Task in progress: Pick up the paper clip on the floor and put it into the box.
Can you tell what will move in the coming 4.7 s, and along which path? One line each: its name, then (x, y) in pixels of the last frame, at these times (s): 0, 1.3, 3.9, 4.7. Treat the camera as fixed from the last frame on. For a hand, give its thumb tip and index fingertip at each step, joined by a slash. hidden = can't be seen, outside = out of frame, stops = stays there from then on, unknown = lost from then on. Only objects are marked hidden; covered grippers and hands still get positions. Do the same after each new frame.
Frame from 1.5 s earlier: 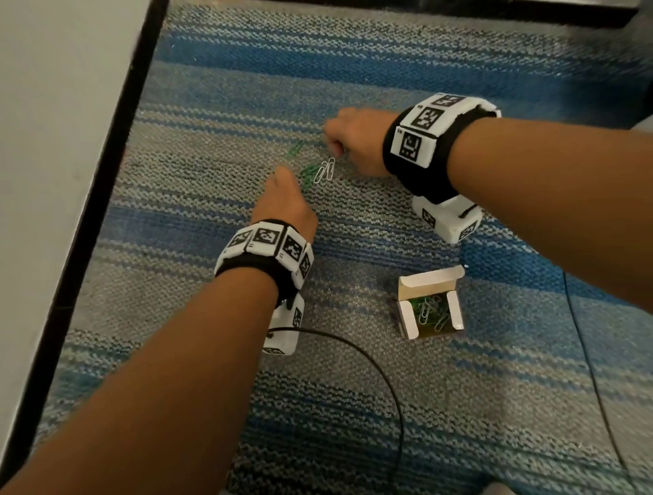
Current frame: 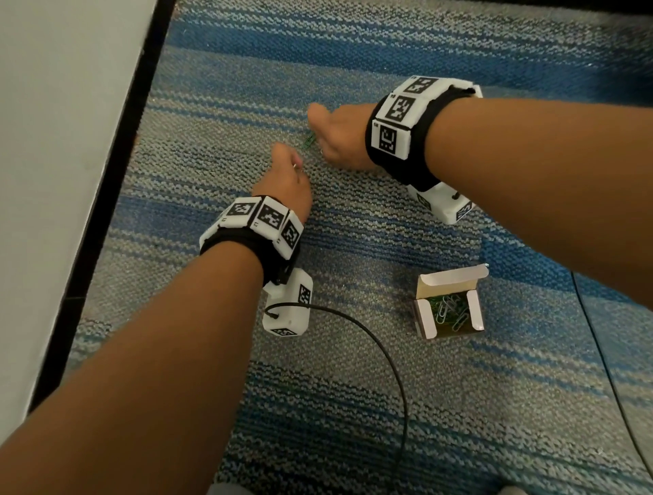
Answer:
green paper clips: (297, 166) (306, 195) hidden hidden
white paper clip: (322, 151) (441, 160) hidden hidden
left hand: (300, 169)/(299, 165) (303, 201)/(314, 201) (454, 310)/(432, 263) (434, 343)/(403, 269)
right hand: (320, 141)/(322, 132) (438, 171)/(456, 171) (474, 285)/(470, 295) (512, 315)/(506, 310)

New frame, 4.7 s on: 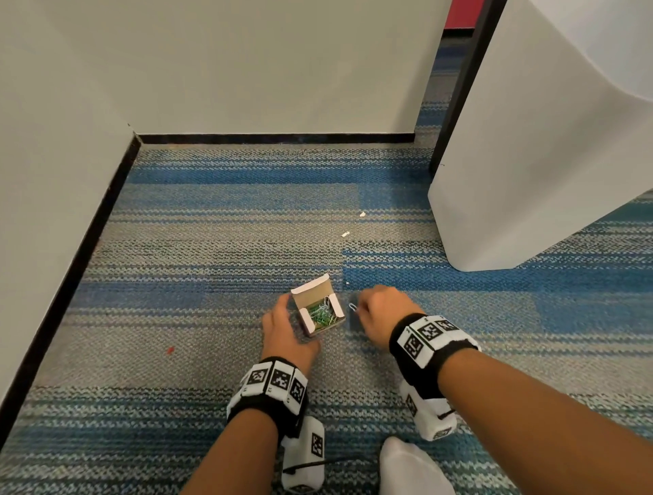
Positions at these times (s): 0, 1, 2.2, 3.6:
left hand: (320, 341)/(291, 293) (321, 335)/(309, 305) (317, 315)/(312, 285) unknown
right hand: (360, 307)/(362, 308) (322, 330)/(319, 313) (346, 305)/(330, 283) unknown

